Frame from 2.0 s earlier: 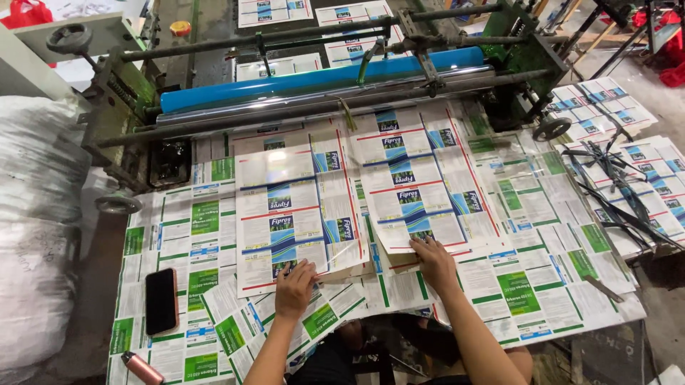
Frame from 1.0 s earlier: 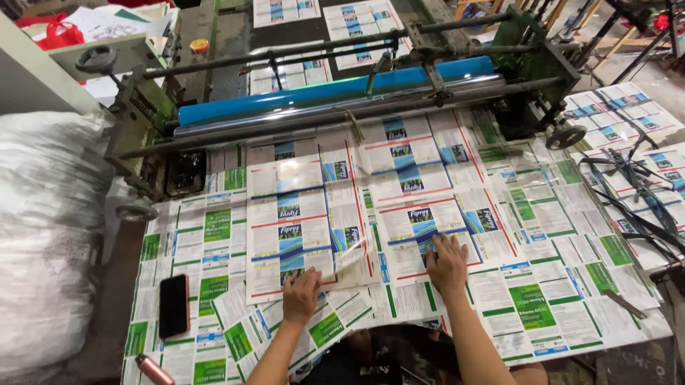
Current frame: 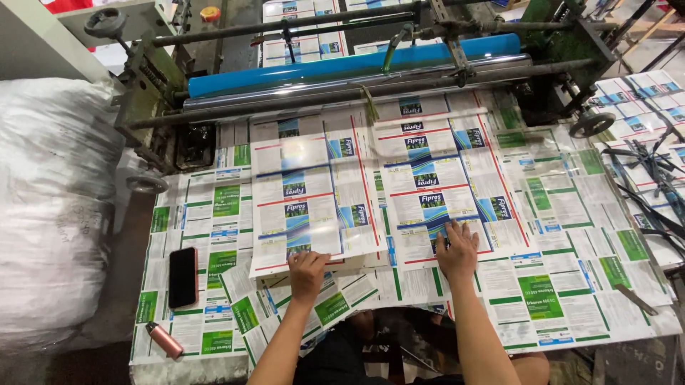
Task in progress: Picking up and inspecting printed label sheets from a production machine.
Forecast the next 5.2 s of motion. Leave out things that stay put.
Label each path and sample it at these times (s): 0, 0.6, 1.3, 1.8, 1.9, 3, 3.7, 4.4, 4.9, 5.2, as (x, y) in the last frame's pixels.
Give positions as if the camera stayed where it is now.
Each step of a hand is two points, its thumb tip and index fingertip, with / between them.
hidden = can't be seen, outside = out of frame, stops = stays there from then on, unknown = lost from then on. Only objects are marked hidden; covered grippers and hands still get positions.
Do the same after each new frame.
printed Fipros label sheet: (312, 192) (309, 172) (299, 29) stops
printed Fipros label sheet: (441, 192) (441, 192) (450, 222) (465, 212) (459, 214) (446, 159) (389, 41) stops
printed Fipros label sheet: hidden (310, 241) (310, 241) (307, 216) (308, 218) (314, 204) (314, 197) (314, 196) (311, 171) (303, 41)
printed Fipros label sheet: hidden hidden hidden hidden hidden hidden (334, 262) (334, 262) (334, 262) (322, 233)
left hand: (324, 259)/(329, 256) (324, 231)/(323, 224) (340, 279)/(330, 257) (332, 270)/(328, 260) (332, 269)/(328, 261) (328, 268)/(326, 259) (318, 245)/(319, 241) (315, 258)/(322, 252) (319, 227)/(323, 220) (355, 285)/(341, 246)
right hand: (439, 234)/(447, 223) (438, 239)/(446, 227) (437, 319)/(435, 285) (474, 278)/(460, 264) (460, 290)/(446, 271) (439, 234)/(433, 212) (440, 251)/(437, 234) stops

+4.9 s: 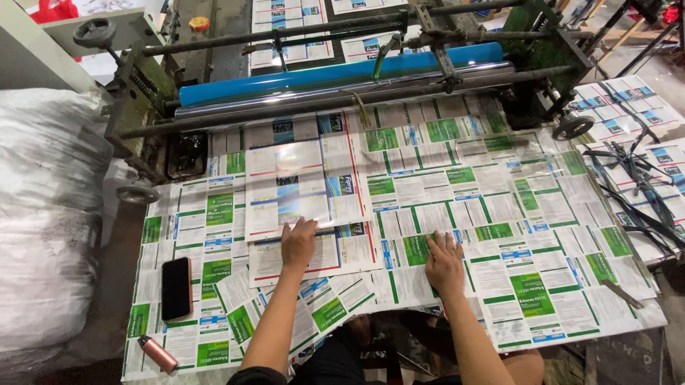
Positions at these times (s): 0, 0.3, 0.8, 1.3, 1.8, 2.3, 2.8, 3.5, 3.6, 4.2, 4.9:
printed Fipros label sheet: (303, 176) (292, 48) (292, 48) (292, 48) (292, 48) (292, 48) (292, 48) (292, 48) (292, 48) (292, 48) hidden
printed Fipros label sheet: (316, 252) (320, 235) (330, 261) (325, 264) (299, 280) (373, 262) (424, 184) (441, 136) stops
printed Fipros label sheet: hidden hidden hidden hidden hidden (303, 237) (317, 240) (323, 231) (323, 231) (323, 231) (312, 220)
left hand: (312, 232)/(316, 225) (349, 288)/(334, 250) (352, 327)/(348, 296) (345, 313)/(346, 309) (342, 325)/(341, 307) (336, 318)/(334, 304) (337, 318)/(327, 294) (334, 316)/(330, 299) (335, 317)/(329, 299) (324, 307)/(323, 304) (303, 295)/(313, 285)
right hand: (431, 251)/(427, 235) (430, 248)/(428, 234) (378, 322)/(378, 281) (371, 308)/(370, 303) (398, 308)/(389, 293) (485, 311)/(478, 300) (481, 245)/(470, 230) (479, 234)/(482, 214) (477, 236)/(480, 217) (472, 239)/(476, 223) (471, 242)/(475, 228)

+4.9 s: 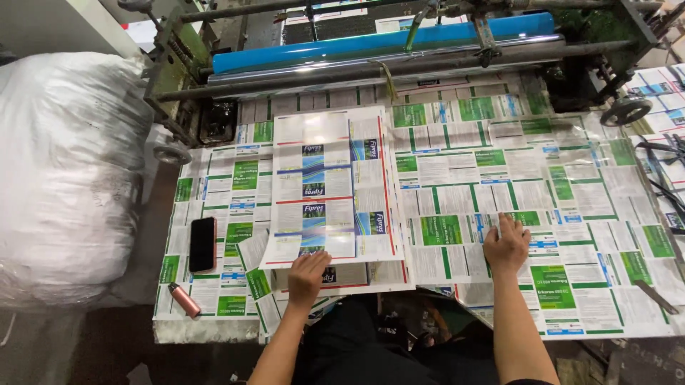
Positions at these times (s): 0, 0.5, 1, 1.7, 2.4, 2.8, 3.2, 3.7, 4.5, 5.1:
printed Fipros label sheet: (330, 190) (323, 156) (336, 10) (336, 10) (336, 10) (336, 10) (336, 10) (336, 10) (336, 10) hidden
printed Fipros label sheet: (353, 276) (353, 276) (325, 233) (330, 218) (450, 198) (461, 160) (457, 139) (414, 4) stops
printed Fipros label sheet: hidden hidden hidden (326, 277) (328, 210) (339, 207) (338, 209) (338, 206) (327, 194) (327, 152)
left hand: (318, 263)/(327, 255) (314, 217)/(322, 212) (330, 248)/(330, 237) (358, 301)/(359, 292) (350, 291)/(349, 278) (349, 290)/(348, 277) (354, 294)/(349, 277) (342, 279)/(343, 275) (330, 262)/(336, 256) (328, 209)/(332, 204)
right hand: (495, 227)/(501, 213) (497, 228)/(503, 213) (397, 282)/(403, 268) (376, 268)/(374, 264) (494, 274)/(480, 260) (498, 233)/(486, 217) (488, 206)/(481, 189) (480, 220)/(482, 206) (400, 296)/(396, 277) (402, 308)/(403, 283)

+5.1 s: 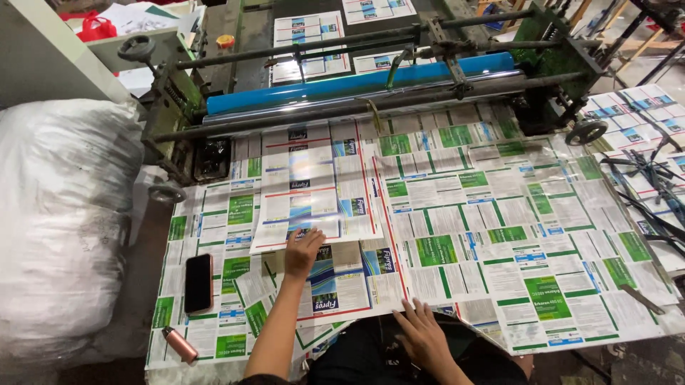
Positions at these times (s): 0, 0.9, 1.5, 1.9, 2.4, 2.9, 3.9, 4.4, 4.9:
printed Fipros label sheet: (316, 187) (312, 69) (312, 69) (312, 69) (312, 69) (312, 69) (312, 69) hidden hidden
printed Fipros label sheet: (345, 278) (338, 248) (368, 238) (441, 205) (445, 174) (384, 55) stops
printed Fipros label sheet: hidden hidden (282, 290) (323, 238) (329, 242) (330, 237) (330, 234) (335, 234) (329, 216)
left hand: (320, 242)/(323, 236) (354, 331)/(353, 323) (347, 318)/(343, 305) (346, 318)/(343, 304) (346, 319)/(341, 302) (346, 320)/(340, 300) (350, 316)/(352, 295) (346, 302)/(346, 303) (329, 295)/(335, 286)
right hand: (399, 338)/(398, 311) (375, 297)/(378, 295) (426, 313)/(414, 292) (487, 297)/(474, 278) (485, 242)/(477, 228) (486, 225)/(484, 204) (480, 241)/(484, 227) stops

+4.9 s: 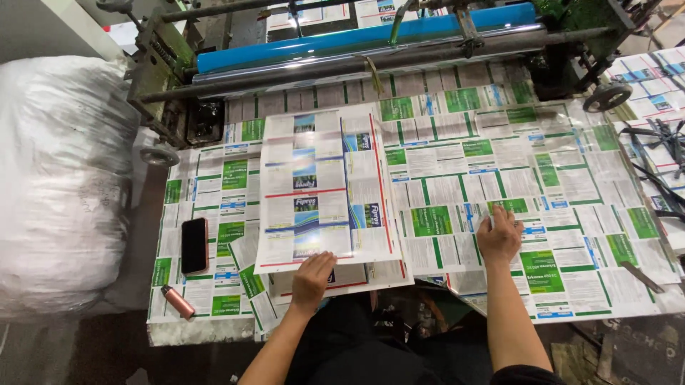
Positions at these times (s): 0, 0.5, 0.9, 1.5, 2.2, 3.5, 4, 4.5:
printed Fipros label sheet: (323, 190) (316, 162) (311, 146) outside stops
printed Fipros label sheet: (353, 276) (353, 276) (353, 276) (320, 233) (392, 215) (453, 90) stops
printed Fipros label sheet: hidden hidden hidden hidden (307, 214) (335, 205) (327, 192) (320, 165)
left hand: (327, 267)/(333, 258) (317, 227)/(323, 219) (325, 206)/(326, 198) (357, 306)/(357, 296) (352, 283)/(352, 274) (339, 275)/(341, 266) (330, 268)/(336, 262) (324, 241)/(332, 232)
right hand: (488, 218)/(494, 204) (491, 219)/(497, 205) (483, 228)/(483, 223) (384, 270)/(384, 270) (480, 286)/(465, 272) (501, 200)/(498, 178) (498, 216)/(504, 203) (502, 218)/(507, 205)

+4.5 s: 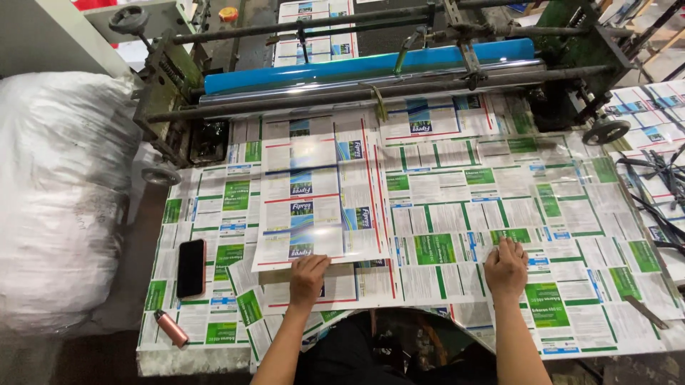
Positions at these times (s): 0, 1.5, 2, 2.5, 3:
printed Fipros label sheet: (318, 192) (306, 128) stops
printed Fipros label sheet: (342, 283) (331, 219) (421, 244) (433, 188) (438, 171)
left hand: (319, 266)/(327, 258) (366, 318)/(369, 314) (348, 311)/(343, 287) stops
right hand: (496, 249)/(502, 236) (397, 278)/(382, 265) (506, 312)/(495, 302) (495, 256)/(485, 238) (489, 237)/(479, 218)

